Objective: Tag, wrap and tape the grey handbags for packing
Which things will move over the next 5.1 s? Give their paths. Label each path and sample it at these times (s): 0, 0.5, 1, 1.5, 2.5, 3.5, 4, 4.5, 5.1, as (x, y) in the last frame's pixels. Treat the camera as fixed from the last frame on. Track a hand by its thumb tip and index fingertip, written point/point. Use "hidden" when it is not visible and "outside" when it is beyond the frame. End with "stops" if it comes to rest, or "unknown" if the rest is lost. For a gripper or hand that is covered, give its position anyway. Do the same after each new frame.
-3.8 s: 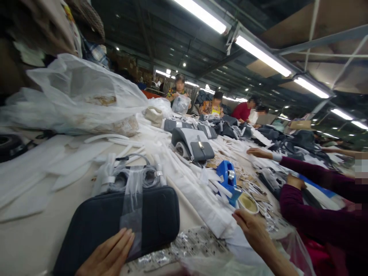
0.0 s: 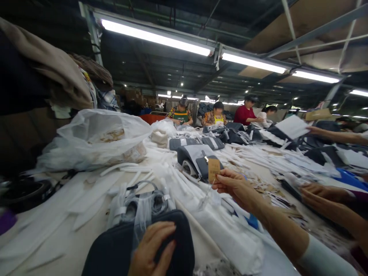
dark grey handbag with plastic-wrapped straps: (147, 228) (151, 235) stops
brown hang tag with string and clear pouch: (214, 170) (192, 194) (209, 210) (216, 216) (207, 227) (184, 269) (162, 234) hidden hidden
right hand: (215, 176)/(215, 178) (194, 203)/(192, 205) (203, 216)/(202, 209) (212, 224)/(210, 216) (206, 230)/(197, 225) (204, 235)/(205, 215) (160, 214)/(162, 223) (154, 171)/(155, 174) (154, 180)/(151, 183)

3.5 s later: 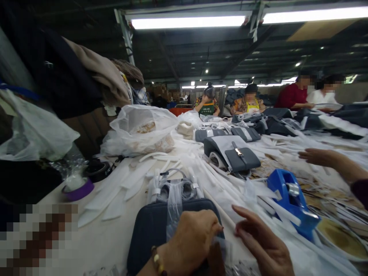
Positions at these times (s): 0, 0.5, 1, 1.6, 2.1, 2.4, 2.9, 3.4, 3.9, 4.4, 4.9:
brown hang tag with string and clear pouch: (216, 257) (192, 219) hidden hidden hidden hidden (184, 174) (181, 186) (176, 188) (173, 186) (174, 185)
left hand: (218, 223)/(216, 236) (189, 202)/(190, 210) (174, 165)/(176, 166) unknown
right hand: (238, 230)/(237, 209) (190, 200)/(191, 209) (182, 161)/(182, 163) (181, 169)/(179, 172) (183, 161)/(183, 164) (177, 166)/(177, 168) (179, 174)/(181, 177) (177, 183)/(176, 183) (172, 181)/(175, 185) (170, 180)/(173, 184) (170, 183)/(175, 186)

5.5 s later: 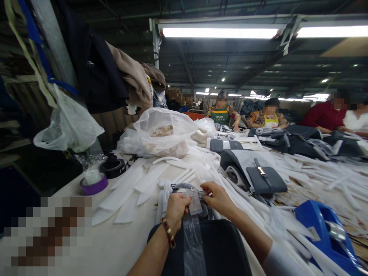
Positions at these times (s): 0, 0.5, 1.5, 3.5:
dark grey handbag with plastic-wrapped straps: (197, 242) (191, 243) (194, 246) (198, 261)
brown hang tag with string and clear pouch: (195, 204) (197, 223) hidden hidden
left hand: (190, 201)/(189, 206) (192, 220)/(192, 224) (170, 224)/(173, 232) (185, 212)/(182, 217)
right hand: (205, 199)/(199, 190) (193, 191)/(188, 194) (222, 225)/(216, 235) (240, 260)/(249, 233)

